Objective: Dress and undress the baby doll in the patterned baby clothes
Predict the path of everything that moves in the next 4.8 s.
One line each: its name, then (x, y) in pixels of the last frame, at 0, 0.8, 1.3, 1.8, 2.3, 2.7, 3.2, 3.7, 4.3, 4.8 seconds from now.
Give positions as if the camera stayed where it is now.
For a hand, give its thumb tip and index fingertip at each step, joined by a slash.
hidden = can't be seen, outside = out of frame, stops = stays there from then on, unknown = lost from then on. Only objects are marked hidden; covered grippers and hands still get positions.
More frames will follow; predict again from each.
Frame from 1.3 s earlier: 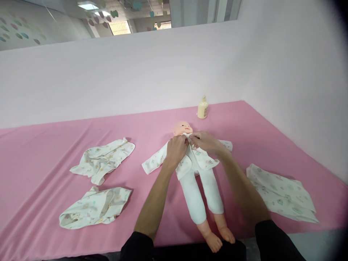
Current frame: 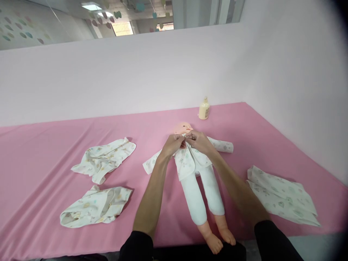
white patterned baby shirt: (191, 154) (191, 155) (191, 154) (191, 154) (191, 146) (191, 144) (192, 143) (191, 146) stops
left hand: (185, 139)/(186, 143) (186, 135)/(186, 140) (185, 137)/(185, 138) (187, 140)/(184, 140) (188, 152)/(185, 153) (177, 156)/(177, 157) (185, 152)/(187, 154) (183, 150)/(186, 148) (189, 152)/(190, 147) (189, 153)/(191, 151)
right hand: (186, 139)/(186, 139) (187, 138)/(190, 143) (187, 141)/(191, 147) (191, 153)/(187, 142) (204, 140)/(197, 134) (210, 138)/(205, 138) (208, 144)/(207, 148) (202, 147)/(196, 147) (199, 148)/(193, 148) (196, 150)/(207, 151)

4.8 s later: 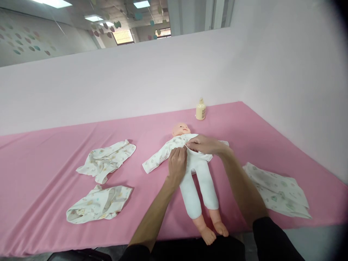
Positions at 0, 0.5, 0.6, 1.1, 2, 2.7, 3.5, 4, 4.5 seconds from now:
white patterned baby shirt: (186, 146) (186, 147) (186, 147) (186, 147) (185, 148) (185, 150) (185, 153) (186, 154) (188, 155)
left hand: (184, 151)/(186, 150) (184, 151)/(186, 150) (183, 151)/(185, 152) (185, 151)/(185, 148) (186, 154)/(186, 156) (183, 171)/(188, 161) (188, 181)/(195, 170) (175, 181)/(178, 167) (174, 179)/(175, 169)
right hand: (190, 148)/(200, 149) (186, 146)/(187, 148) (186, 146)/(186, 148) (188, 149)/(187, 150) (190, 149)/(187, 150) (201, 168)/(198, 159) (198, 179)/(195, 180) (216, 171)/(211, 159) (216, 163)/(220, 171)

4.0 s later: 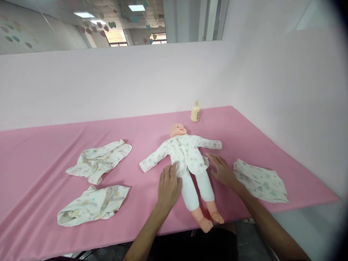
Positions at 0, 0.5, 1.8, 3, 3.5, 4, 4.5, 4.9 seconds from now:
left hand: (174, 177)/(177, 164) (172, 176)/(174, 166) (184, 181)/(186, 179) (175, 182)/(175, 180) (170, 173)/(174, 170) (168, 163)/(170, 161) (164, 168)/(170, 167) (167, 159)/(170, 159)
right hand: (211, 168)/(206, 156) (212, 160)/(215, 167) (195, 178)/(191, 177) (208, 169)/(206, 161) (204, 156)/(202, 154) (207, 152)/(205, 153) (204, 156)/(203, 159) (204, 151)/(202, 151)

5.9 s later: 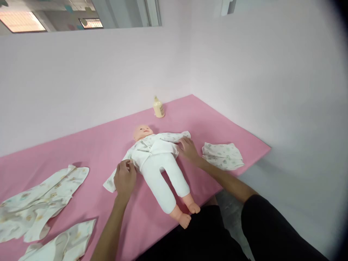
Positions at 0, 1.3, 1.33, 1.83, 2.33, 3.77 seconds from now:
white patterned baby pants: (223, 156) (217, 167) (217, 169) (203, 205) (180, 208) (205, 185)
left hand: (131, 162)/(130, 163) (187, 206)/(176, 174) (185, 205)/(179, 175) (141, 200)/(143, 207) (161, 195)/(168, 187) (172, 204)/(174, 201)
right hand: (177, 146)/(178, 145) (212, 153)/(198, 158) (212, 153)/(198, 158) (228, 159)/(225, 167) (190, 205)/(187, 163) unknown

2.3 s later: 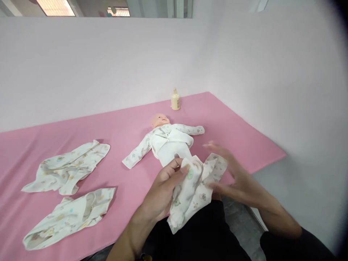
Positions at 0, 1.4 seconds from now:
white patterned baby pants: (195, 188) (218, 172)
left hand: (189, 167)/(192, 163) (195, 177)/(195, 177)

